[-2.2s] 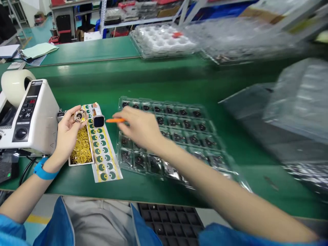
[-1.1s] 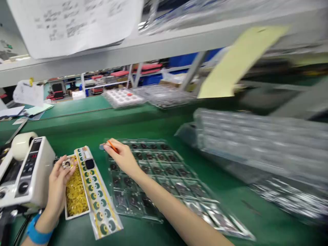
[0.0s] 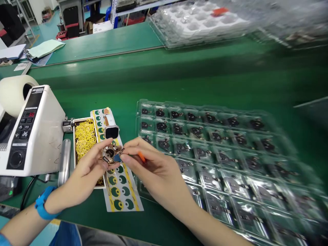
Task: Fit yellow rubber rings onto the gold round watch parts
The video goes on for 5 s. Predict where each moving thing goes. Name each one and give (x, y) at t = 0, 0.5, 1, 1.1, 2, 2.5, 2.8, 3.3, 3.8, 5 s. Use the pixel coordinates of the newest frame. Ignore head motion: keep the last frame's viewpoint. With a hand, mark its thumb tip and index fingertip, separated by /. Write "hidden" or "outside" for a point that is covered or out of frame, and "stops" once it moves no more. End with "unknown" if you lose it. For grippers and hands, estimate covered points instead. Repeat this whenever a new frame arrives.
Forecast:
orange plastic stick: (141, 157) (150, 152) (146, 155) (145, 156) (128, 161) (127, 153) (135, 198) (127, 176) (128, 182) (126, 176)
gold round watch case: (110, 154) (116, 155) (116, 157) (116, 158) (111, 157) (111, 160) (99, 161) (107, 161) (106, 164) (103, 162)
left hand: (110, 162)/(117, 142) (113, 166)/(119, 142) (115, 168)/(120, 144) (116, 169)/(121, 145) (118, 161)/(113, 153) (111, 159)/(112, 156) (103, 159)/(103, 162) (115, 165)/(109, 156) (109, 166)/(112, 159) (108, 161)/(104, 160)
right hand: (122, 154)/(120, 164) (124, 154)/(124, 161) (124, 153)/(123, 161) (124, 153)/(123, 163) (119, 156)/(116, 162) (114, 154)/(118, 162) (119, 168)/(115, 170) (115, 160)/(110, 161) (119, 164)/(110, 164) (114, 163)/(111, 165)

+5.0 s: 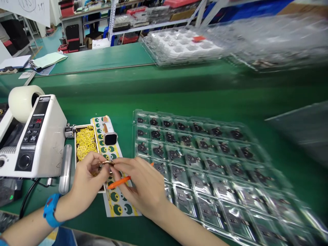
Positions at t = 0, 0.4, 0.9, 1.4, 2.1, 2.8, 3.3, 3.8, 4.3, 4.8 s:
orange plastic stick: (126, 180) (136, 178) (134, 201) (138, 180) (132, 171) (128, 162) (127, 159) (125, 161) (125, 160) (127, 167)
gold round watch case: (104, 167) (102, 168) (102, 170) (104, 164) (107, 166) (110, 168) (114, 170) (113, 170) (112, 167) (107, 179)
left hand: (108, 166)/(105, 165) (110, 166)/(104, 162) (112, 175)/(109, 171) (112, 166)/(111, 169) (7, 202)/(32, 191) (35, 189)/(43, 201) (110, 166)/(99, 180) (106, 166)/(99, 181) (101, 161)/(94, 168) (121, 184)/(125, 166)
right hand: (114, 167)/(112, 169) (118, 174)/(116, 167) (117, 173)/(117, 183) (117, 165)/(127, 186) unknown

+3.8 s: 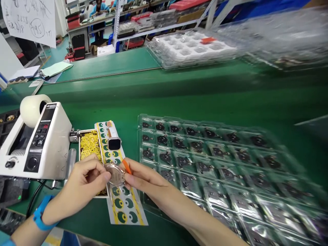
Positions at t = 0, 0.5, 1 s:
gold round watch case: (115, 174) (114, 171) (109, 183)
left hand: (108, 170)/(101, 184) (104, 166)/(97, 172) (124, 189)/(128, 171)
right hand: (120, 172)/(127, 182) (120, 169)/(123, 179) (120, 178)/(117, 183)

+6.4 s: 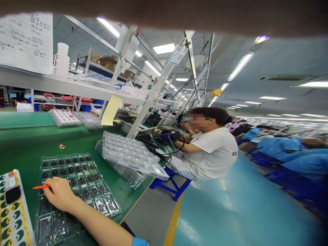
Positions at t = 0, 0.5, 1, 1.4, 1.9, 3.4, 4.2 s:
orange plastic stick: (42, 187) (45, 188) (46, 186) (44, 189) (40, 207) (42, 211) (18, 229)
yellow rubber ring: hidden hidden outside outside outside outside (3, 230)
right hand: (45, 189)/(44, 190) (48, 188)/(47, 193) (38, 188)/(42, 198) (33, 190)/(18, 205) (25, 210)/(17, 217) (33, 209)/(18, 213) (16, 217)/(11, 224)

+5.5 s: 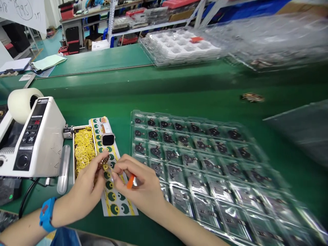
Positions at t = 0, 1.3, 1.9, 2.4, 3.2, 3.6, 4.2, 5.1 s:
orange plastic stick: (131, 181) (147, 150) (154, 146) (133, 167) (139, 159) (134, 161) (129, 162) (123, 166)
gold round watch case: (103, 163) (82, 145) (83, 146) (99, 158) (109, 160) (110, 162) (111, 163) (107, 167)
left hand: (101, 172)/(109, 153) (88, 151)/(85, 137) (90, 154)/(86, 137) (109, 171)/(106, 167) (106, 169)/(110, 151) (107, 171)/(111, 156) (108, 171)/(111, 157) (110, 168)/(108, 164)
right hand: (115, 171)/(118, 181) (147, 146)/(136, 148) (144, 147)/(145, 155) (112, 163)/(110, 171) (119, 160)/(117, 166) (117, 161)/(116, 168) (116, 161)/(116, 168) (113, 166)/(119, 176)

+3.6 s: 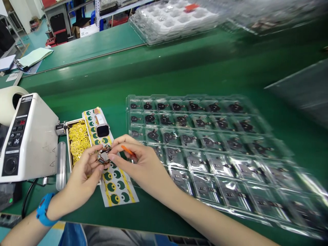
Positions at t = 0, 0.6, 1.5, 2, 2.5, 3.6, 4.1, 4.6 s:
orange plastic stick: (128, 150) (123, 152) (117, 157) (135, 203) (118, 177) (118, 177) (135, 174) (125, 180)
gold round watch case: (105, 155) (105, 156) (102, 161) (92, 161) (97, 164) (97, 164) (96, 169) (95, 168)
left hand: (102, 164)/(105, 148) (104, 164)/(105, 150) (104, 161)/(103, 157) (101, 162)/(94, 161) (105, 162)/(99, 161) (103, 165)/(103, 159) (104, 165)/(96, 165) (104, 171)/(97, 170)
right hand: (111, 153)/(110, 160) (110, 153)/(111, 160) (108, 158)/(114, 168) (113, 187)/(103, 184) (109, 161)/(100, 161) (109, 161)/(104, 164) (112, 161)/(107, 165) (106, 168)/(116, 182)

